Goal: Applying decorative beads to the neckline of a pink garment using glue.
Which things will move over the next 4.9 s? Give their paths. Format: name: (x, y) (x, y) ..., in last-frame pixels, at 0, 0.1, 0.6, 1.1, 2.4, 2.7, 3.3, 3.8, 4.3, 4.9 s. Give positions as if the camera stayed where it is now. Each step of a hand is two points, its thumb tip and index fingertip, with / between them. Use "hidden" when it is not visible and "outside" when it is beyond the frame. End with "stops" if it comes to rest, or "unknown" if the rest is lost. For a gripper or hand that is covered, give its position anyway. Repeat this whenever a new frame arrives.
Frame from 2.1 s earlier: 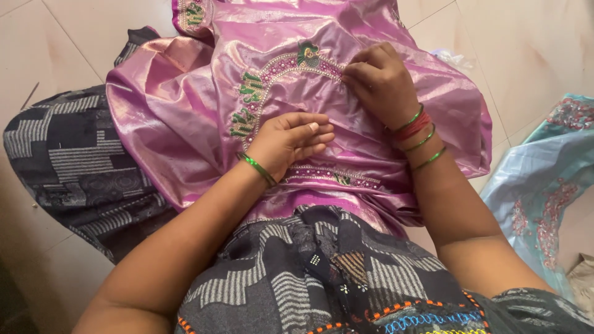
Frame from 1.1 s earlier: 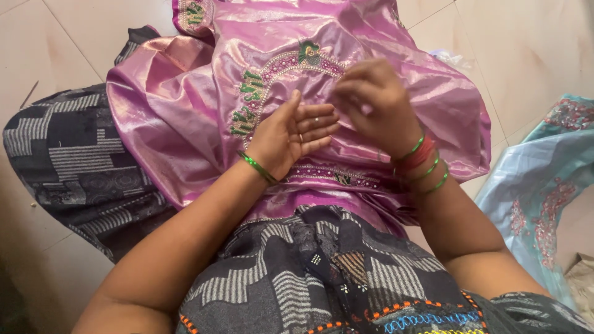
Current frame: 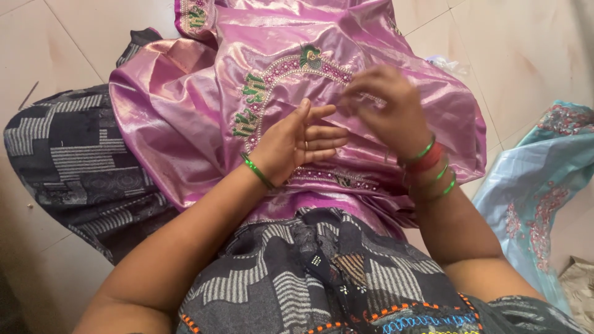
small glue bottle with yellow band: hidden hidden hidden hidden (356, 53) (350, 56) (359, 53) (359, 60) (379, 51) hidden
left hand: (303, 102)/(335, 111) (302, 102)/(333, 113) (327, 121)/(336, 121) (326, 111)/(330, 114) (316, 128)/(319, 131) (316, 128)/(320, 132) (316, 128)/(321, 131) (316, 128)/(321, 131) (315, 127)/(320, 130) (324, 130)/(331, 130)
right hand: (343, 107)/(345, 100) (350, 93)/(354, 89) (345, 128)/(345, 117) (477, 163)/(479, 159) (350, 58)/(358, 47) (345, 61)/(353, 52) (353, 58)/(363, 48) (353, 64)/(362, 55) (373, 53)/(382, 43) (474, 160)/(475, 160)

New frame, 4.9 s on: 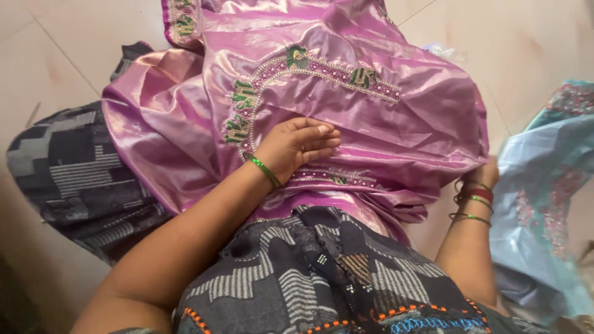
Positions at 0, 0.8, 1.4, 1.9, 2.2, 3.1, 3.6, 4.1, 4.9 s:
tiny decorative beads: hidden hidden hidden (298, 148) (297, 149) (296, 150) (285, 140) (290, 144) hidden
left hand: (322, 128)/(329, 128) (319, 121)/(333, 118) (315, 138)/(337, 112) (307, 137)/(320, 114) (306, 138)/(321, 117) (305, 137)/(320, 118) (277, 93)/(318, 93) (257, 84)/(315, 79) (297, 109)/(315, 108)
right hand: (484, 148)/(485, 149) (335, 120)/(334, 112) (334, 108)/(337, 102) (332, 75)/(336, 69) (328, 77)/(330, 73) (337, 76)/(334, 74) (331, 92)/(328, 86) (294, 149)/(292, 140) (321, 119)/(316, 109)

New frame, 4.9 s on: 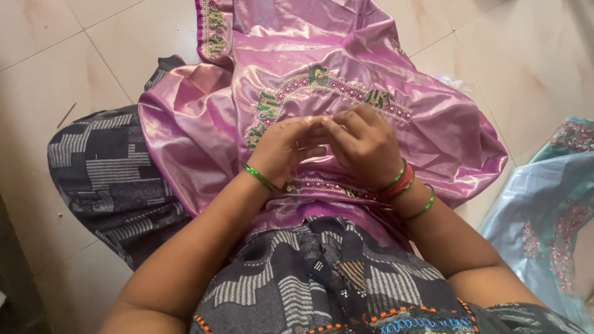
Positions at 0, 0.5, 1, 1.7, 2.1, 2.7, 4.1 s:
pink satin embroidered garment: (320, 126) (320, 126) (320, 126) (320, 126) (320, 126) (321, 132) (334, 140)
left hand: (308, 119)/(325, 120) (312, 119)/(332, 117) (308, 121)/(330, 123) (307, 122)/(329, 125) (306, 123)/(329, 125) (226, 197)/(225, 221) (209, 94)/(205, 94)
right hand: (330, 129)/(327, 119) (347, 86)/(353, 86) (336, 86)/(340, 85) (343, 85)/(339, 81) (348, 86)/(342, 86) (490, 140)/(478, 150) (467, 132)/(470, 137)

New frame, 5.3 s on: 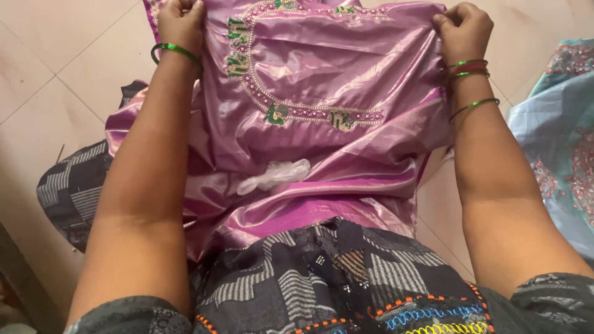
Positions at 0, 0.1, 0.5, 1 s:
left hand: (203, 3)/(202, 8) (205, 15)/(206, 21) (226, 83)/(197, 42) (222, 70)/(192, 29)
right hand: (439, 20)/(444, 20) (441, 24)/(450, 31) (445, 98)/(451, 103) (447, 67)/(459, 65)

